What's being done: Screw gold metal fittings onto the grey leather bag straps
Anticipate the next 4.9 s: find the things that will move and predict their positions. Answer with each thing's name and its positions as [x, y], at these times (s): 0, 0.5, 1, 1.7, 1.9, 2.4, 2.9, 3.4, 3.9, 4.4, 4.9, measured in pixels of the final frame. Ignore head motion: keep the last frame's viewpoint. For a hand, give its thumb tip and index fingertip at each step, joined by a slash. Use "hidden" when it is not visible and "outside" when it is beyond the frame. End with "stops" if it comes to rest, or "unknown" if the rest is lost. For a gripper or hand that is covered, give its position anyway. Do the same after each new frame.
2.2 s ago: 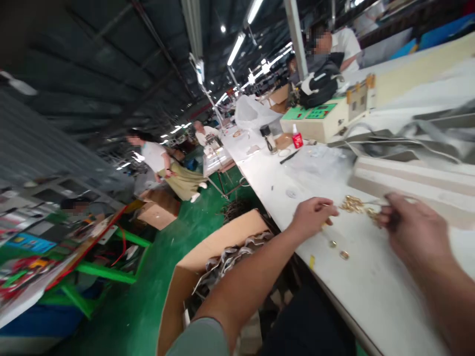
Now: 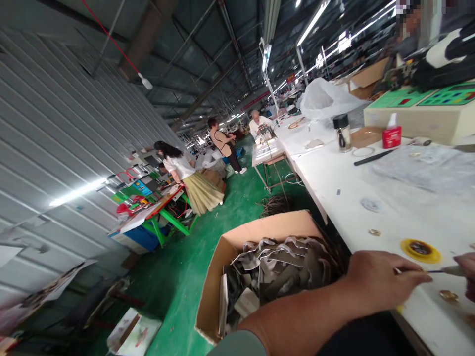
small silver screwdriver: hidden hidden outside outside outside [462, 254] [463, 255] outside [472, 256] [466, 257] outside
gold ring fitting: [426, 273] [448, 295] hidden hidden hidden hidden hidden hidden hidden hidden hidden
gold ring fitting: hidden hidden hidden outside [474, 220] [415, 258] [419, 261] [425, 258] [423, 259] [423, 260] [448, 276]
left hand: [439, 281]/[429, 272] [447, 291]/[446, 290] outside outside [468, 219]/[467, 223] [417, 269]/[425, 268] [421, 271]/[427, 269] [422, 264]/[426, 263] [420, 262]/[424, 260] [423, 264]/[426, 262] [447, 280]/[448, 279]

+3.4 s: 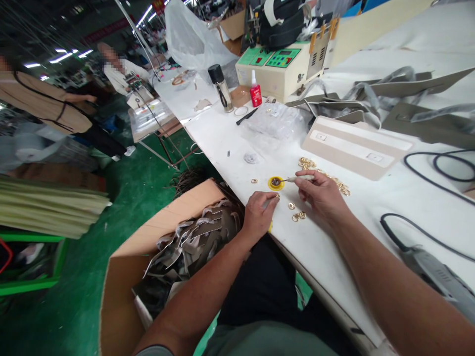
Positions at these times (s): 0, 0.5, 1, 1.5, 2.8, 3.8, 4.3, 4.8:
small silver screwdriver: [298, 178] [294, 185] [292, 186] [298, 188] [325, 170] [296, 184] [295, 185] [292, 187]
gold ring fitting: [278, 195] [277, 195] [277, 196] [287, 201] hidden hidden hidden hidden
gold ring fitting: hidden hidden hidden hidden [293, 185] [279, 193] [280, 195] [281, 197]
left hand: [277, 199]/[279, 197] [276, 198]/[278, 196] [278, 198]/[279, 196] [287, 204]/[287, 202] [295, 187]/[294, 184] [282, 194]/[278, 193] [282, 196]/[280, 199] [282, 198]/[280, 198]
right hand: [296, 180]/[296, 177] [295, 181]/[294, 183] [292, 182]/[292, 185] [295, 178]/[304, 189] [330, 161]/[326, 172] [299, 177]/[298, 182] [297, 179]/[296, 183] [291, 182]/[292, 185]

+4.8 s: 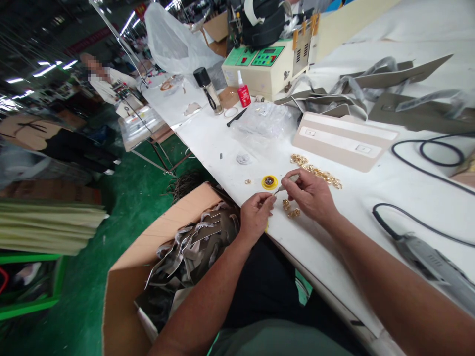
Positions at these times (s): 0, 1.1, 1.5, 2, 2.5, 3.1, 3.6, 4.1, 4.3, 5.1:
small silver screwdriver: [284, 186] [327, 159] [346, 152] [344, 152] [334, 155] [288, 181] [284, 183] [281, 182] [283, 182] [287, 183]
gold ring fitting: [274, 196] [287, 204] hidden hidden hidden hidden hidden hidden hidden hidden
gold ring fitting: hidden hidden hidden [306, 162] [308, 163] [272, 199] [273, 200] [273, 201] [274, 200] [268, 197]
left hand: [275, 197]/[274, 197] [284, 205]/[284, 205] [302, 178]/[297, 178] [305, 167]/[302, 170] [310, 168]/[305, 170] [276, 202]/[275, 200] [278, 203]/[277, 202] [278, 203]/[277, 203] [278, 203]/[276, 203] [273, 201]/[271, 200]
right hand: [282, 181]/[283, 184] [332, 150]/[329, 161] [356, 143]/[351, 155] [353, 142]/[349, 154] [342, 148]/[339, 156] [284, 182]/[286, 179] [280, 185]/[281, 183] [276, 184]/[278, 183] [278, 183]/[280, 182] [280, 183]/[281, 183]

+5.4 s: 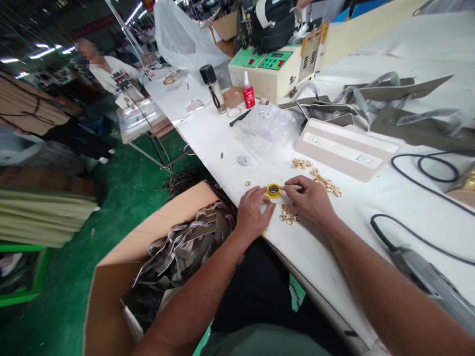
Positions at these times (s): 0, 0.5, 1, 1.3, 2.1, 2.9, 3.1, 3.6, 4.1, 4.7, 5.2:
small silver screwdriver: [290, 188] [290, 188] [292, 183] [289, 184] [307, 174] [344, 157] [356, 151] [343, 156] [291, 184] stops
gold ring fitting: hidden hidden hidden hidden hidden [295, 161] [301, 156] [288, 159] [272, 191] [274, 193] [277, 190]
left hand: [272, 205]/[271, 204] [272, 203]/[271, 203] [271, 197]/[269, 194] [271, 197]/[269, 194] [274, 202]/[273, 200] [295, 165]/[298, 166] [295, 159]/[295, 163] [290, 161]/[285, 163] [272, 194]/[273, 195] stops
right hand: [284, 188]/[284, 189] [284, 189]/[284, 190] [292, 180]/[291, 182] [288, 181]/[288, 184] [312, 167]/[312, 172] [368, 145]/[354, 161] [366, 143]/[352, 155] [351, 148]/[340, 155] [294, 179]/[293, 182] stops

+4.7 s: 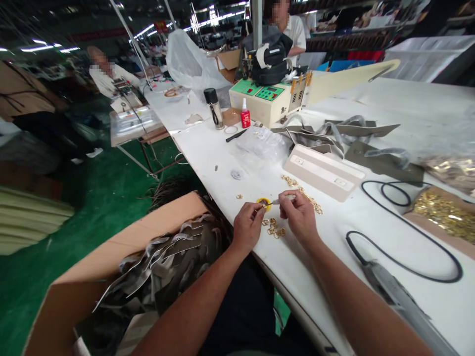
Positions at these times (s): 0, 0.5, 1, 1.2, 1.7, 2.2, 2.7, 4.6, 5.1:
small silver screwdriver: [281, 201] [281, 199] [280, 197] [278, 200] [324, 184] [327, 182] [290, 192] [280, 193] [281, 200]
gold ring fitting: hidden hidden hidden hidden hidden [285, 175] [271, 173] [258, 210] [262, 206]
left hand: [264, 209]/[265, 209] [264, 209]/[266, 209] [267, 210]/[265, 209] [268, 212]/[268, 210] [276, 219]/[275, 216] [283, 178]/[287, 176] [272, 174]/[272, 174] [263, 208]/[261, 208] [264, 208]/[262, 206]
right hand: [281, 196]/[280, 199] [280, 195]/[279, 199] [279, 191]/[277, 198] [282, 188]/[283, 199] [330, 178]/[327, 186] [334, 176]/[328, 185] [290, 191]/[289, 191] [283, 189]/[286, 191] [282, 197]/[282, 198]

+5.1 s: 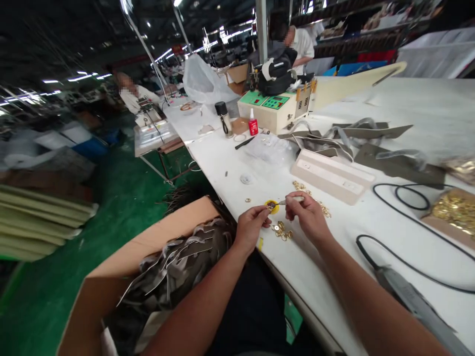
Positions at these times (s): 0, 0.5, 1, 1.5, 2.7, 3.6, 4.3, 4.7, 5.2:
small silver screwdriver: [286, 202] [285, 204] [286, 203] [285, 203] [316, 190] [328, 181] [303, 192] [285, 205] [285, 208]
gold ring fitting: [269, 209] [269, 208] [269, 208] [269, 208] [272, 223] hidden hidden hidden hidden
gold ring fitting: hidden hidden hidden hidden hidden [292, 177] [276, 174] [258, 205] [273, 219]
left hand: [270, 210]/[268, 208] [270, 210]/[269, 208] [269, 210]/[267, 207] [269, 209]/[268, 208] [270, 224]/[271, 222] [294, 178]/[294, 177] [276, 176]/[276, 174] [259, 207]/[260, 205] [272, 225]/[278, 221]
right hand: [287, 199]/[287, 200] [285, 201]/[286, 202] [284, 200]/[285, 202] [284, 200]/[285, 203] [320, 184]/[318, 190] [338, 176]/[332, 184] [304, 189]/[304, 190] [280, 205]/[282, 205] [281, 208]/[282, 208]

